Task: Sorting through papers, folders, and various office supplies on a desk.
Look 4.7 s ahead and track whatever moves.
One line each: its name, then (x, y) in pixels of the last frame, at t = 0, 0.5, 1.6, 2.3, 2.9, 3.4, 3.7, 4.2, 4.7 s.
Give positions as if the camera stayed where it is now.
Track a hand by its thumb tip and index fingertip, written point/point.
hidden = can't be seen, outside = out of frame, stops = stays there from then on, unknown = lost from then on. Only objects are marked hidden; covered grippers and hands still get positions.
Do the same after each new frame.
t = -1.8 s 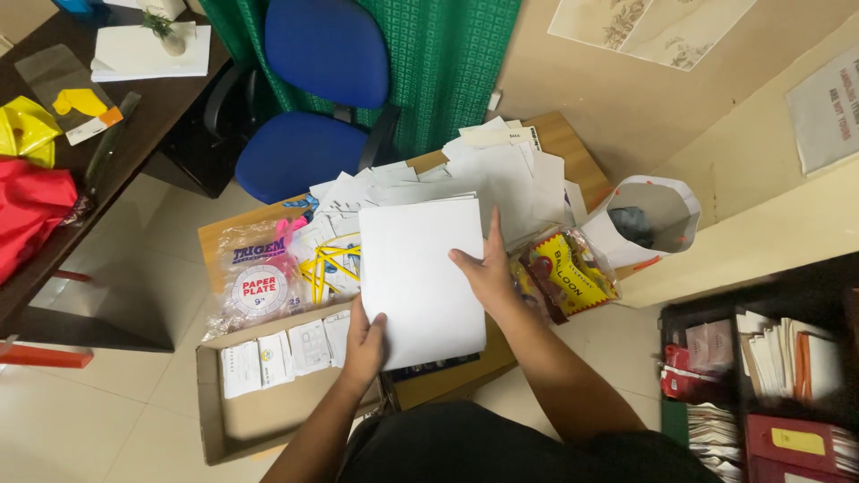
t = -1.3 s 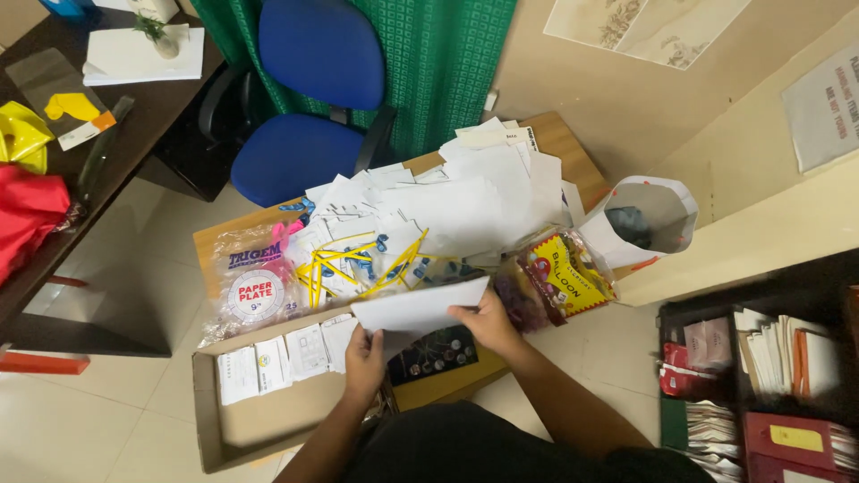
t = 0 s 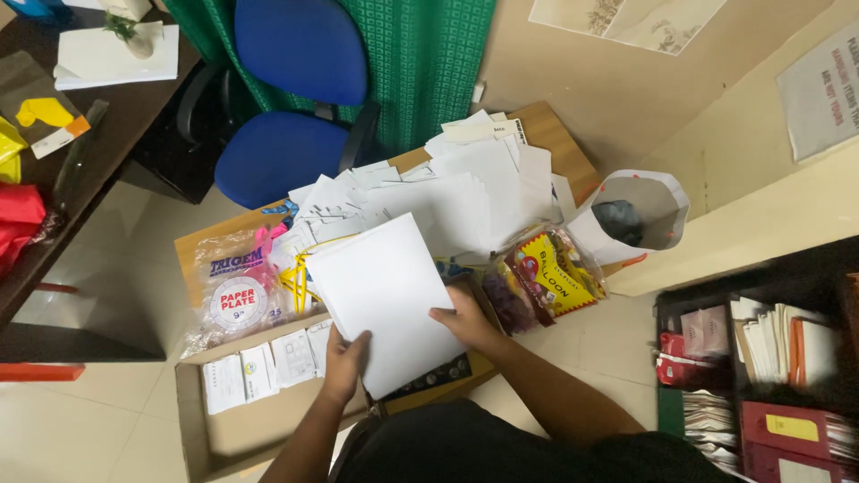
stack of white paper: (387, 303) (371, 299) (370, 296) (393, 319) (395, 332) (391, 306) (407, 318) (403, 308) (391, 303)
white paper sheet: (438, 212) (437, 207) (446, 191) (405, 312) hidden hidden hidden hidden hidden
left hand: (368, 333)/(352, 313) (356, 331)/(339, 309) (357, 327)/(341, 305) (356, 338)/(351, 303) (346, 349)/(356, 323) (356, 339)/(355, 330) (367, 338)/(366, 324) (378, 343)/(376, 329) (364, 329)/(350, 302)
right hand: (431, 309)/(430, 294) (449, 244)/(456, 234) (488, 205)/(496, 201) (445, 228)/(447, 216) (426, 308)/(423, 276) (430, 309)/(428, 283) (436, 317)/(438, 302) (437, 319)/(446, 298) (444, 259)/(446, 251)

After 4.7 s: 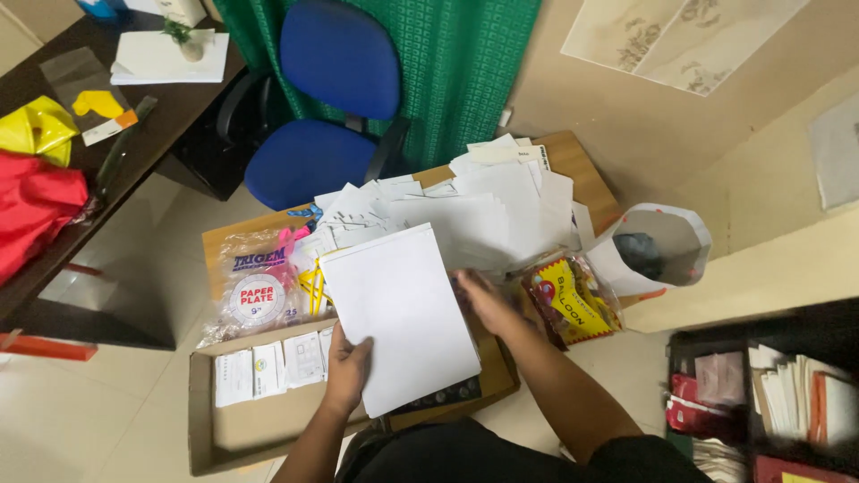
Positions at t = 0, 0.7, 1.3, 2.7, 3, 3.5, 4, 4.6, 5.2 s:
stack of white paper: (400, 318) (394, 326) (388, 324) (417, 320) (409, 308) (419, 325) (424, 331) (428, 303) (447, 338)
white paper sheet: (456, 225) (463, 221) (463, 223) (411, 327) hidden hidden hidden hidden hidden
left hand: (371, 342)/(360, 313) (370, 345)/(353, 316) (364, 350)/(352, 324) (377, 343)/(370, 311) (366, 336)/(362, 317) (381, 347)/(379, 333) (381, 352)/(381, 352) (387, 345)/(390, 330) (393, 358)/(393, 351)
right hand: (455, 279)/(458, 271) (474, 258)/(488, 261) (503, 247)/(506, 236) (464, 253)/(467, 244) (446, 305)/(444, 280) (449, 333)/(452, 317) (450, 338)/(466, 315) (483, 326)/(490, 305) (497, 340)/(501, 327)

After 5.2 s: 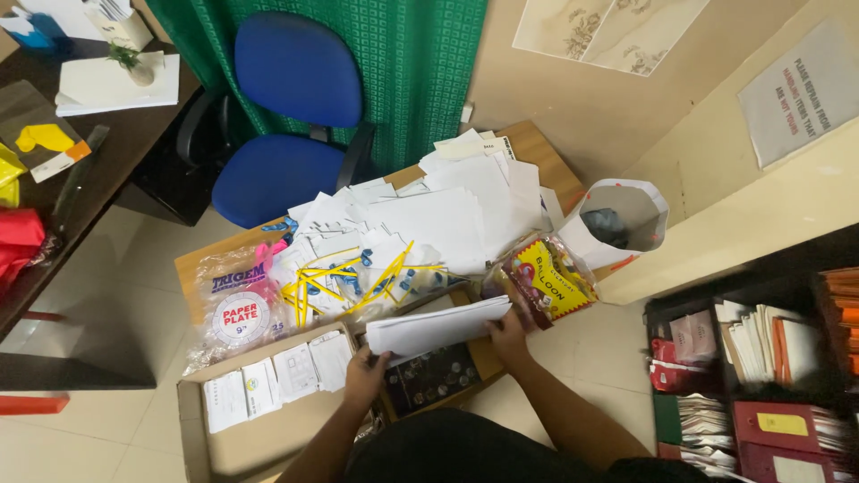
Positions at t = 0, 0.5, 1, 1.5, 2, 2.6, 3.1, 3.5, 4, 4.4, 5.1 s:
stack of white paper: (438, 329) (433, 346) (423, 352) stops
left hand: (388, 352)/(387, 345) (395, 372)/(382, 358) (406, 380)/(358, 358) (409, 398)/(419, 357) (405, 398)/(412, 359) (389, 370)/(385, 351) (379, 382)/(374, 363) (301, 398)/(297, 379) (245, 413)/(246, 391) (275, 393)/(276, 377) (314, 357)/(317, 344)
right hand: (485, 322)/(487, 308) (477, 324)/(476, 308) (468, 325)/(469, 304) (451, 364)/(436, 326) (455, 369)/(436, 334) (461, 323)/(460, 293) (441, 337)/(434, 309) (366, 344)/(360, 319) (351, 312)/(360, 301) (351, 308)/(354, 304) (354, 296)/(354, 288)

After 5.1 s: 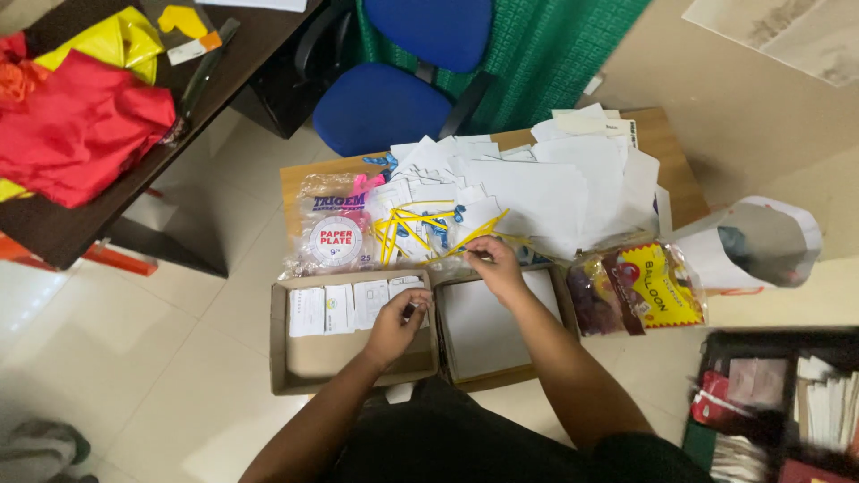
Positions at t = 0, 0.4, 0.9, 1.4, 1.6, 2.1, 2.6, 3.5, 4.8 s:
Trigem paper plate plastic bag: (334, 227) (334, 227) (332, 223) (341, 212) (377, 231) (407, 261) (407, 282) (417, 287) (382, 291)
left hand: (425, 308)/(429, 296) (393, 309)/(399, 296) (285, 252)/(264, 242) (324, 267)/(309, 247) (341, 270)/(326, 235) (349, 275)/(359, 269) (379, 297)/(389, 266) (362, 324)/(366, 320) (344, 316)/(351, 285)
right hand: (466, 256)/(467, 247) (429, 258)/(433, 238) (354, 239)/(364, 221) (369, 243)/(379, 221) (397, 268)/(405, 249) (444, 252)/(461, 214) (422, 282)/(418, 260) (479, 249)/(478, 235) (426, 273)/(427, 254)

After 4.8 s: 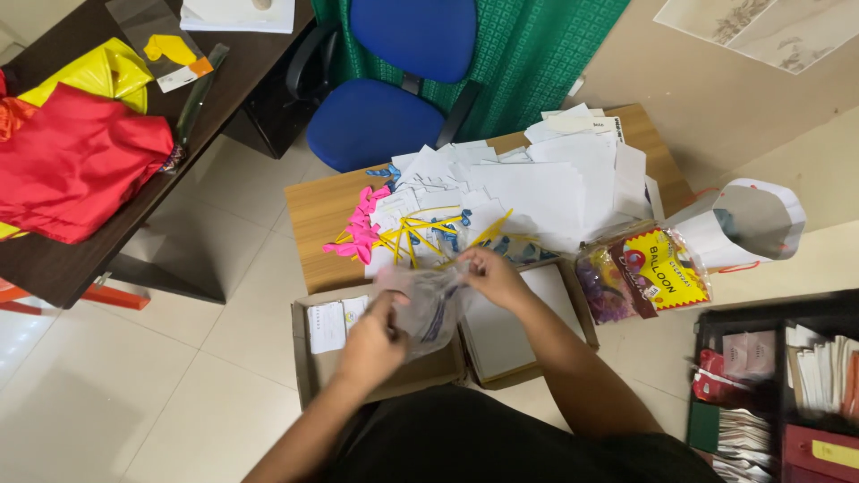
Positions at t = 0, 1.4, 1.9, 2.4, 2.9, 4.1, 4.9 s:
Trigem paper plate plastic bag: (423, 306) (426, 307) (420, 312) (443, 333) stops
small clear plastic bag: hidden (460, 275) (463, 259) (468, 265) (473, 271) (467, 286) (480, 310)
left hand: (398, 333)/(402, 301) (440, 340)/(437, 317) (441, 346)/(432, 324) (435, 255)/(459, 262) (461, 251)/(463, 256) (447, 247)/(453, 254) (480, 322)/(487, 319)
right hand: (460, 284)/(459, 266) (473, 265)/(470, 260) (476, 246)/(475, 245) (498, 253)/(492, 247) (501, 270)/(499, 256) (487, 281)/(481, 257) (486, 342)/(478, 296)

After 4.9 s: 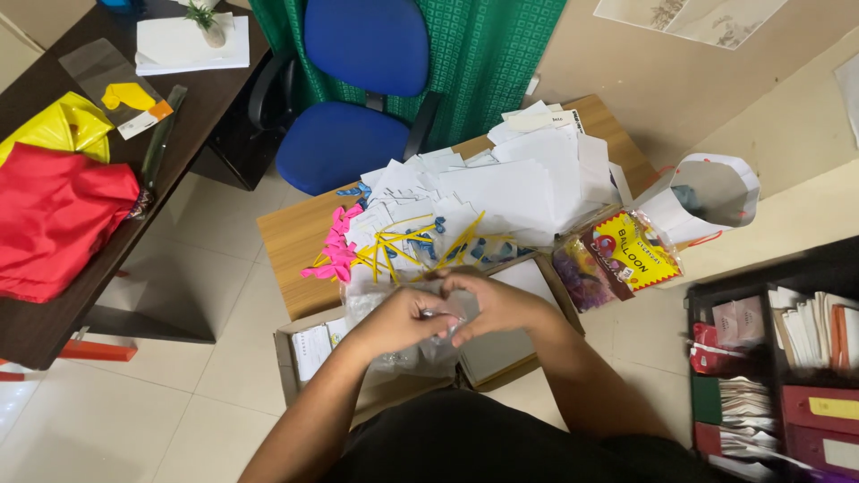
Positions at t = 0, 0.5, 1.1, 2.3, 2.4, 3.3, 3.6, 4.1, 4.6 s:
small clear plastic bag: (447, 315) (445, 285) (458, 293) (442, 283) (437, 269) (427, 291) (442, 317) (450, 286) (439, 294)
left hand: (448, 327)/(455, 323) (361, 244)/(406, 236) (399, 280)/(453, 318) (410, 282)/(415, 271) (405, 279)/(407, 263) (354, 271)/(360, 258) (431, 295)/(432, 286) (426, 285)/(428, 286) (425, 286)/(425, 285)
right hand: (457, 345)/(444, 302) (472, 262)/(481, 266) (469, 253)/(463, 251) (471, 265)/(466, 261) (469, 269)/(464, 259) (470, 276)/(481, 281) (460, 281)/(470, 293) (492, 251)/(447, 255) (447, 280)/(440, 277)

